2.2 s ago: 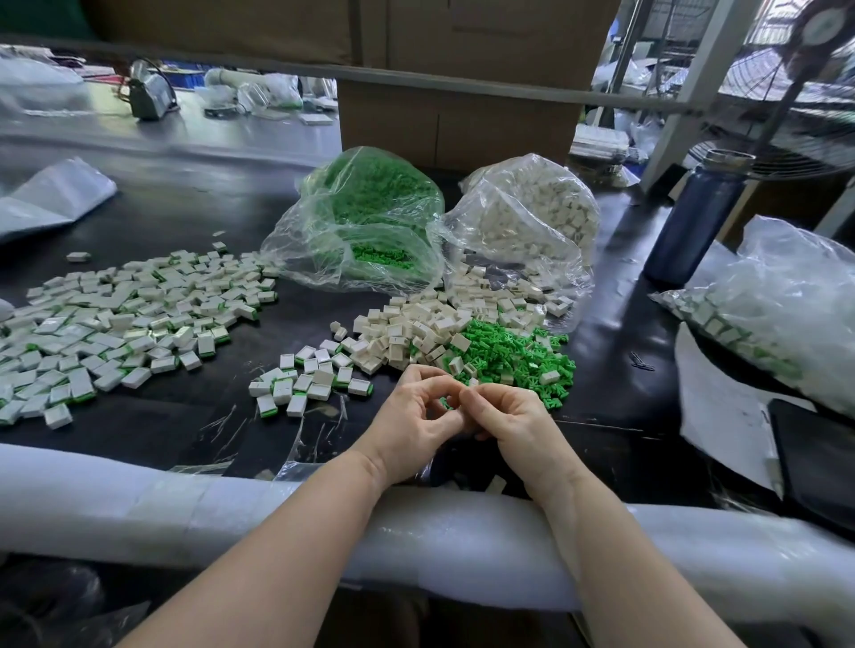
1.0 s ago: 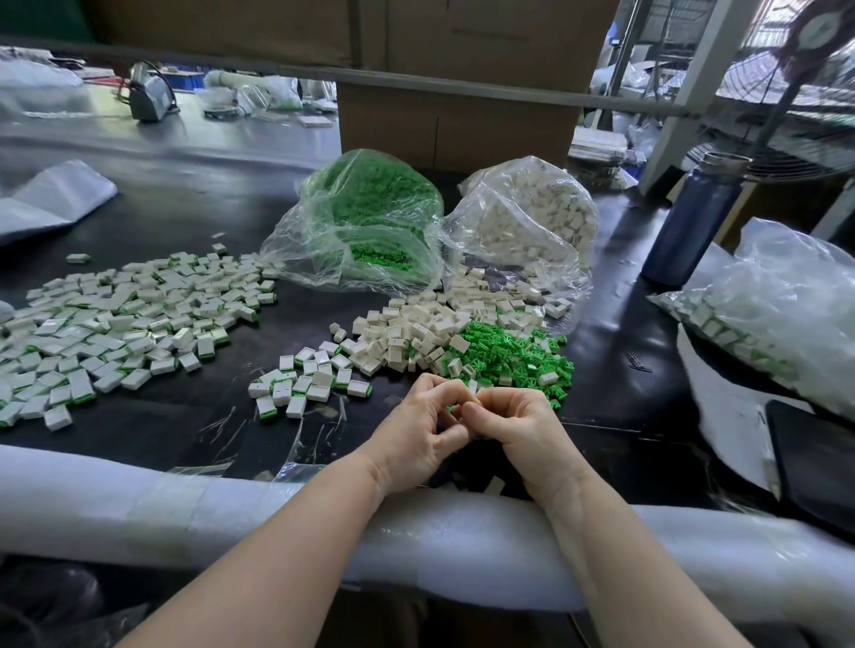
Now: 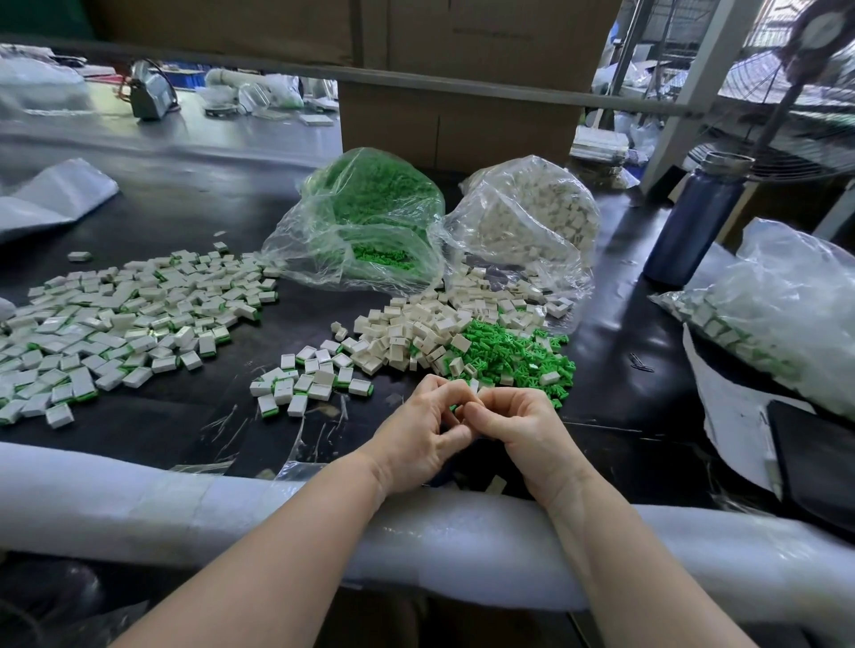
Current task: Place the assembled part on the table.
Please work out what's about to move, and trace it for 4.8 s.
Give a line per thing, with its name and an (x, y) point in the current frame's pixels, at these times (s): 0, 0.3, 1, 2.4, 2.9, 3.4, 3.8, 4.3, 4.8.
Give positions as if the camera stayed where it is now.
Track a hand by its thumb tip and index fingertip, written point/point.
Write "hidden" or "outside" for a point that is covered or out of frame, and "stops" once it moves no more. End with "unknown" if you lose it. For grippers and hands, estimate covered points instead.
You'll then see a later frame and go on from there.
left hand: (472, 425)/(486, 417) (473, 425)/(487, 416) (475, 424)/(488, 417) (477, 425)/(487, 418) (467, 418)/(482, 409) (473, 411)/(481, 405) (469, 404)/(474, 395) stops
right hand: (458, 410)/(458, 420) (459, 410)/(458, 418) (460, 410)/(457, 421) (459, 411)/(460, 421) (457, 399)/(452, 413) (456, 392)/(448, 409) (466, 381)/(450, 398) (462, 389)/(448, 400) (459, 386)/(448, 413)

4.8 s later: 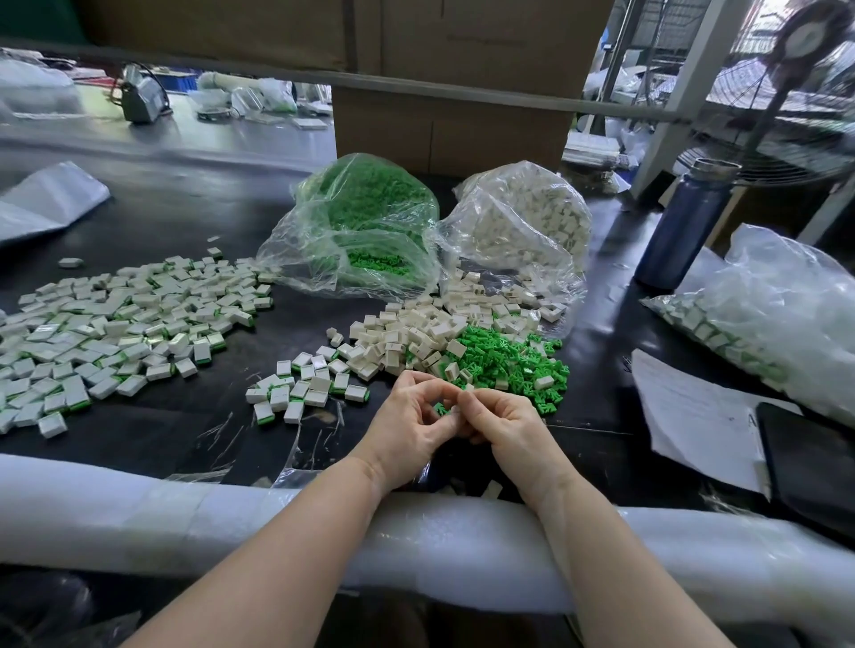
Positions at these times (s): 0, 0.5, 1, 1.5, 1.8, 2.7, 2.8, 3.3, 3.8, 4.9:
left hand: (468, 408)/(473, 402) (471, 413)/(474, 405) (475, 426)/(477, 419) (473, 419)/(477, 413) (461, 406)/(466, 401) (458, 406)/(457, 400) (455, 402)/(455, 397) (465, 415)/(462, 401) (469, 415)/(463, 402) (459, 391)/(458, 404)
right hand: (455, 392)/(444, 418) (450, 398)/(445, 412) (451, 410)/(445, 419) (450, 399)/(444, 418) (463, 397)/(456, 389) (456, 402)/(457, 397) (447, 413)/(452, 404) (458, 406)/(455, 401) (460, 405)/(458, 404) (465, 393)/(453, 401)

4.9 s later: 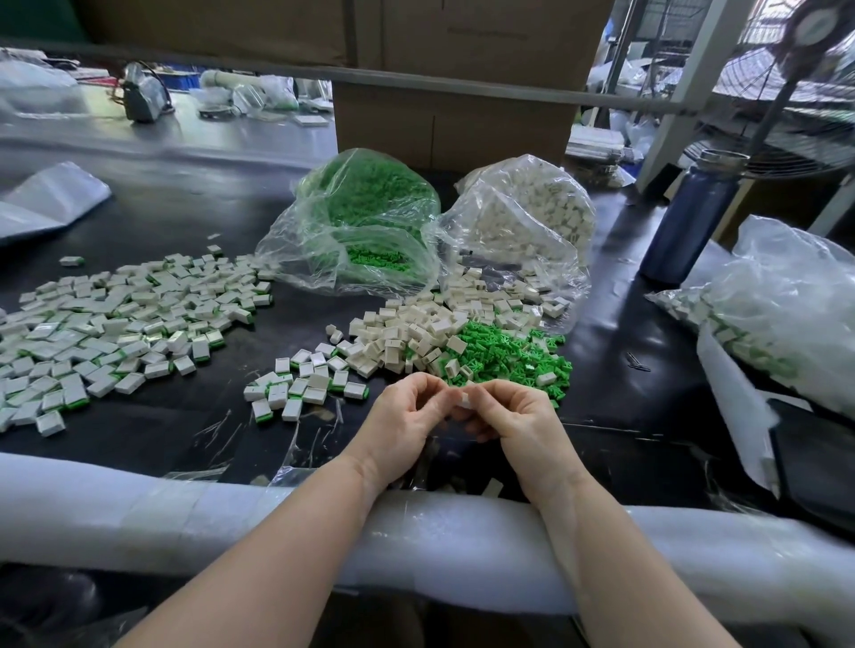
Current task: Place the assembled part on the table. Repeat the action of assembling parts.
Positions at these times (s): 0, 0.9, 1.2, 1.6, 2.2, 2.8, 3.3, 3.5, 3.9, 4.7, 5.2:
white and green plastic part: (462, 399) (458, 400) (395, 374) (374, 375) (343, 377) stops
white plastic housing: hidden hidden hidden hidden hidden hidden (447, 395) (426, 382) (419, 386) (453, 406) (455, 409)
left hand: (458, 388)/(458, 401) (458, 395)/(453, 392) (389, 368)/(400, 360) (389, 384)/(365, 366) (436, 401)/(443, 381) (439, 402)/(446, 390) (455, 392)/(456, 384) (428, 377)/(433, 372) (419, 381)/(429, 372) (454, 403)/(467, 394) (453, 404)/(465, 400)
right hand: (465, 389)/(453, 398) (469, 378)/(456, 408) (503, 373)/(494, 389) (535, 393)/(542, 371) (501, 403)/(489, 389) (478, 391)/(486, 372) (445, 405)/(444, 386) (447, 409)/(441, 377) (441, 403)/(440, 396) (464, 399)/(461, 394) (461, 405)/(459, 401)

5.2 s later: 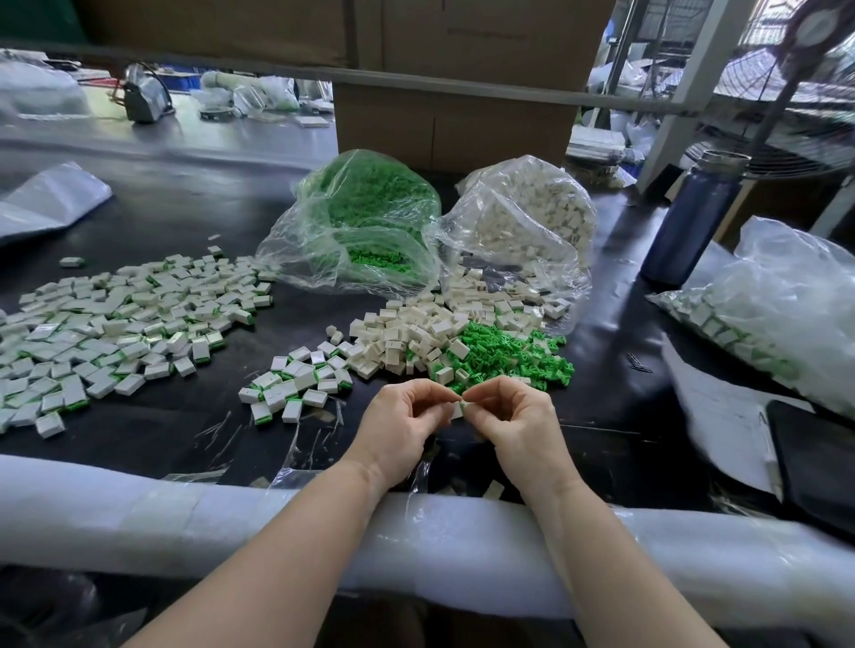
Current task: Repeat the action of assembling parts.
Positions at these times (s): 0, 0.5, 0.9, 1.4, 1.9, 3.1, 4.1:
white plastic housing: (456, 410) (457, 425) (458, 430) (457, 417) (455, 410) (460, 412) (459, 417)
green plastic insert: (461, 402) (467, 417) (468, 423) (465, 416) (462, 409) hidden hidden
left hand: (453, 406)/(466, 402) (457, 416)/(471, 416) (460, 423)/(471, 422) (468, 423)/(472, 396) (456, 402)/(464, 410) (460, 408)/(470, 411) (468, 418)/(473, 411)
right hand: (462, 406)/(460, 403) (464, 428)/(472, 418) (466, 432)/(474, 423) (465, 410)/(469, 405) (463, 405)/(464, 416) (459, 408)/(464, 420) (453, 397)/(442, 416)

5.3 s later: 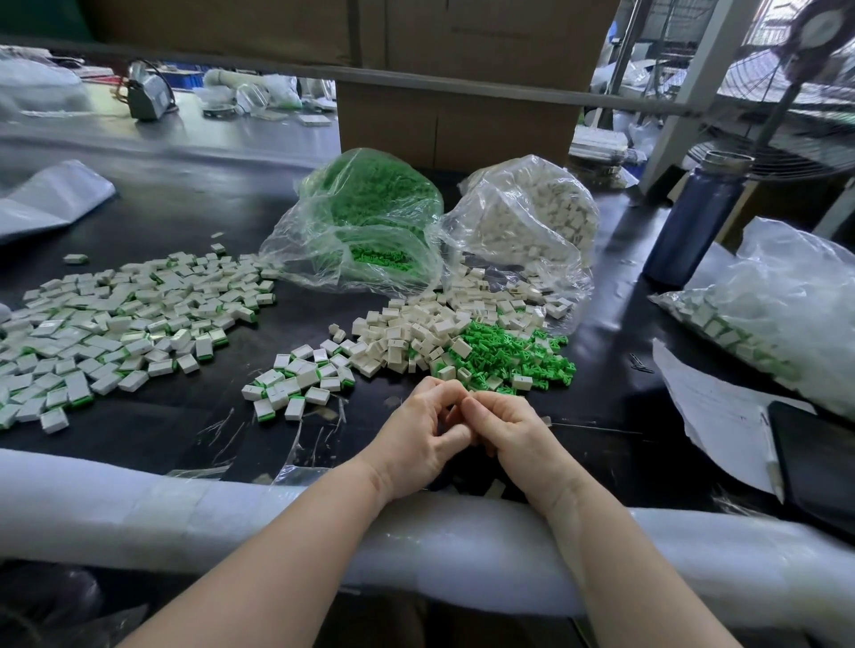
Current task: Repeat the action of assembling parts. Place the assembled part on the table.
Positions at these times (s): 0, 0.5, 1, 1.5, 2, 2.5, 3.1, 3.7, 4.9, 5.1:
white plastic housing: hidden hidden (459, 407) (441, 393) hidden hidden (353, 386) stops
green plastic insert: hidden hidden (461, 403) (445, 390) hidden hidden (351, 393) stops
white plastic housing: (470, 399) (470, 399) (470, 399) (470, 399) (470, 399) (470, 399) (470, 399) (452, 417) (454, 405) (455, 409)
green plastic insert: hidden hidden hidden hidden hidden hidden hidden (495, 406) (464, 400) (461, 402)
left hand: (472, 424)/(479, 420) (472, 424)/(479, 417) (466, 406)/(464, 403) (447, 393)/(449, 388) (387, 381)/(367, 360) (421, 390)/(415, 366) (442, 401)/(448, 392) (451, 404)/(451, 397) (456, 401)/(463, 398) (453, 402)/(461, 399)
right hand: (456, 400)/(444, 425) (457, 399)/(442, 419) (463, 399)/(462, 399) (482, 385)/(482, 392) (512, 386)/(509, 387) (484, 402)/(486, 389) (462, 397)/(472, 379) (474, 396)/(475, 393) (465, 404)/(465, 399) (463, 409)/(461, 407)

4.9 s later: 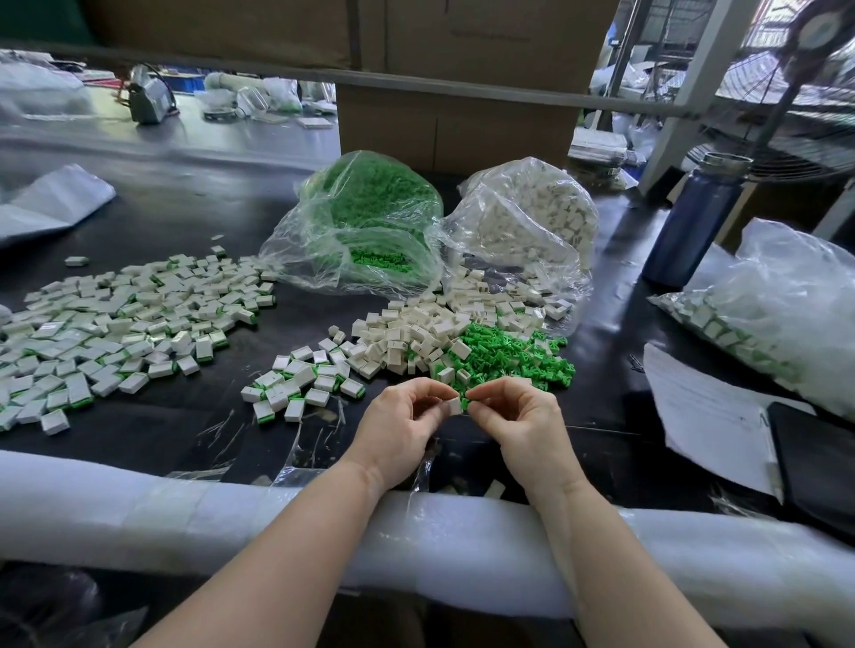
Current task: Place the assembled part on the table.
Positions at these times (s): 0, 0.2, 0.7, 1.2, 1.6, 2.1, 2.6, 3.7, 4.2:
white plastic housing: (453, 406) (454, 410) (456, 419) (457, 429) (459, 412) (458, 407) (459, 419) (465, 408) (455, 409)
green plastic insert: (464, 401) (461, 403) (466, 411) (468, 422) (467, 415) (466, 407) (463, 417) hidden (460, 411)
left hand: (455, 402)/(462, 399) (452, 403)/(460, 400) (451, 410)/(466, 410) (455, 417)/(469, 418) (456, 406)/(471, 399) (459, 401)/(461, 406) (461, 414)/(461, 425) (468, 410)/(476, 407) (455, 414)/(470, 407)
right hand: (464, 405)/(464, 401) (462, 410)/(460, 408) (464, 421)/(468, 411) (461, 431)/(469, 418) (463, 412)/(469, 408) (467, 400)/(466, 409) (463, 408)/(465, 422) (462, 397)/(470, 408) (467, 388)/(464, 397)

